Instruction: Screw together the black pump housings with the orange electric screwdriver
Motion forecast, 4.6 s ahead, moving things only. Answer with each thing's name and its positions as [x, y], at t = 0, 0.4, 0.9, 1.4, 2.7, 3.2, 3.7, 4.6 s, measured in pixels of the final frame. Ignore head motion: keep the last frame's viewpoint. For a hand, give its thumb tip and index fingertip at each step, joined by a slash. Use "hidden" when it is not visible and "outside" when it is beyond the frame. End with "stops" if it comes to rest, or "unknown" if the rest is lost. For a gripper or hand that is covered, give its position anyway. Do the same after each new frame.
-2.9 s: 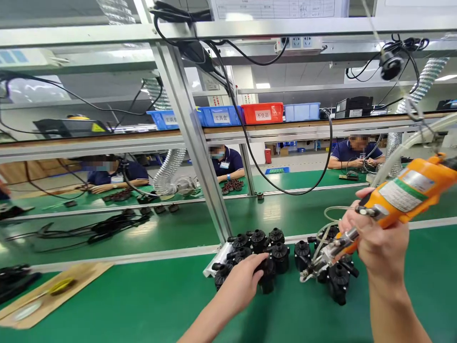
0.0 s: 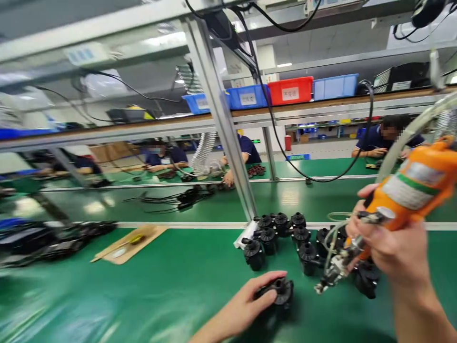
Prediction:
orange electric screwdriver: [396, 198] [376, 192] [352, 197] [339, 198] [321, 220] hidden hidden [364, 191]
black pump housing: [309, 257] [309, 257] [309, 257] [309, 257] [309, 257] [309, 257] [309, 256] [311, 277]
black pump housing: [279, 296] [306, 286] [306, 283] [307, 285] hidden [277, 260] [278, 254] [278, 254]
left hand: [274, 293]/[280, 275] [299, 286]/[304, 269] [303, 287]/[309, 270] [300, 288]/[303, 269] unknown
right hand: [352, 220]/[367, 197] [332, 210]/[350, 190] [314, 218]/[331, 201] [304, 219]/[322, 205] [274, 267]/[298, 236] unknown

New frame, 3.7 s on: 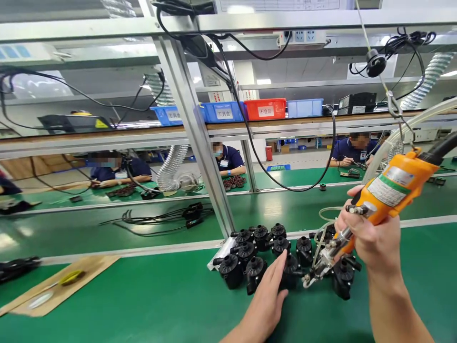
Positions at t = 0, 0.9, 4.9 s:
orange electric screwdriver: hidden [329, 201] [358, 205]
black pump housing: [290, 272] [293, 294] hidden
left hand: [281, 296]/[286, 257] [299, 302]/[297, 272] outside/[232, 317]

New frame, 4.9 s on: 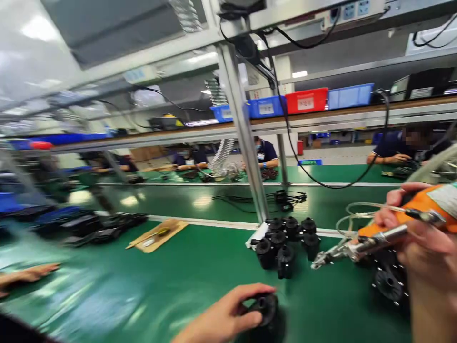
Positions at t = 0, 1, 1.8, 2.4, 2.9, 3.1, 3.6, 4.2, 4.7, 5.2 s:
orange electric screwdriver: [421, 210] [419, 201] [375, 201] [440, 206] [396, 205] [400, 206] [396, 212] [397, 211] [361, 218] [435, 209]
black pump housing: [261, 317] [331, 290] [333, 290] [333, 293] [339, 295] [340, 295] [340, 296] [335, 298] [340, 299] [330, 287]
left hand: [259, 312]/[266, 288] [331, 289]/[333, 270] [336, 289]/[339, 275] [337, 318]/[335, 272] [345, 317]/[345, 286] [345, 317]/[344, 278] [346, 318]/[348, 284] [349, 321]/[349, 281] [350, 318]/[351, 302] [342, 310]/[335, 263]
right hand: [400, 209]/[412, 191] [373, 215]/[394, 190] [342, 217]/[360, 196] [380, 218]/[402, 196] [352, 219]/[372, 195] [356, 220]/[379, 195] [351, 229]/[373, 197] [350, 232]/[374, 200] [319, 237]/[341, 217] [377, 227]/[400, 199]

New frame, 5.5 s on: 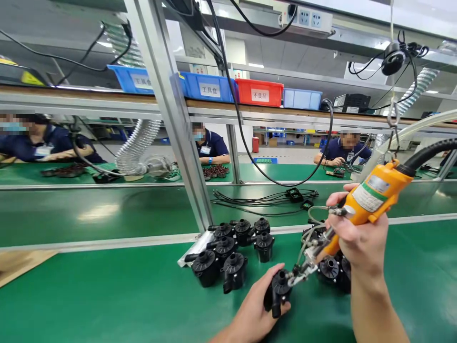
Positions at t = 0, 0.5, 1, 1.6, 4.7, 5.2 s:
orange electric screwdriver: [365, 201] [334, 200] [320, 204] [350, 204] hidden hidden
black pump housing: [280, 291] [281, 291] [280, 292] [292, 300] hidden hidden
left hand: [285, 305]/[285, 266] [287, 304]/[287, 270] [288, 305]/[286, 270] [302, 315]/[299, 285] [242, 312]/[249, 309] outside
right hand: [330, 214]/[350, 193] [301, 215]/[321, 195] [288, 219]/[310, 205] [315, 223]/[335, 193] unknown

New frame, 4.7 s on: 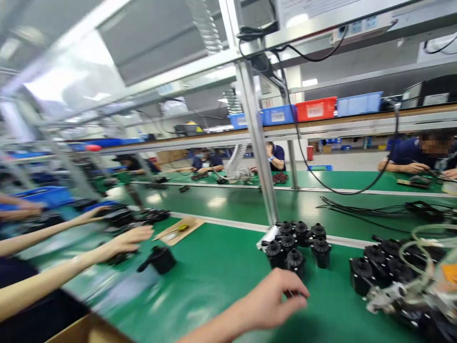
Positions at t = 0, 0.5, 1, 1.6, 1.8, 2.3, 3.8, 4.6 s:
orange electric screwdriver: hidden hidden [453, 222] [430, 208] [429, 208] [383, 210] [396, 215] [383, 218]
black pump housing: [161, 260] [173, 264] [330, 302] [335, 286] [336, 285] [336, 289] [344, 303] [342, 305]
left hand: [302, 295]/[307, 295] [190, 252]/[182, 256] [335, 320]/[337, 292] [341, 296]/[342, 276] [341, 296]/[342, 277] [341, 298]/[341, 278] [356, 335]/[352, 304] [353, 334]/[349, 287]

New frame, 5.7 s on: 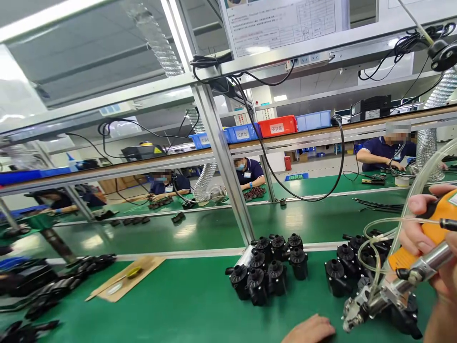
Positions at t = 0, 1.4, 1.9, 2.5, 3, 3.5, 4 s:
orange electric screwdriver: hidden [383, 218] [358, 209] [360, 209] [326, 215] [388, 215] [341, 214]
black pump housing: hidden [309, 314] [313, 307] [313, 305] [314, 306] [315, 307] [321, 313]
left hand: outside/[336, 335] [318, 330]/[313, 297] [318, 308]/[315, 287] [319, 308]/[318, 289] [321, 309]/[320, 290] [324, 338]/[318, 290] [335, 342]/[328, 300]

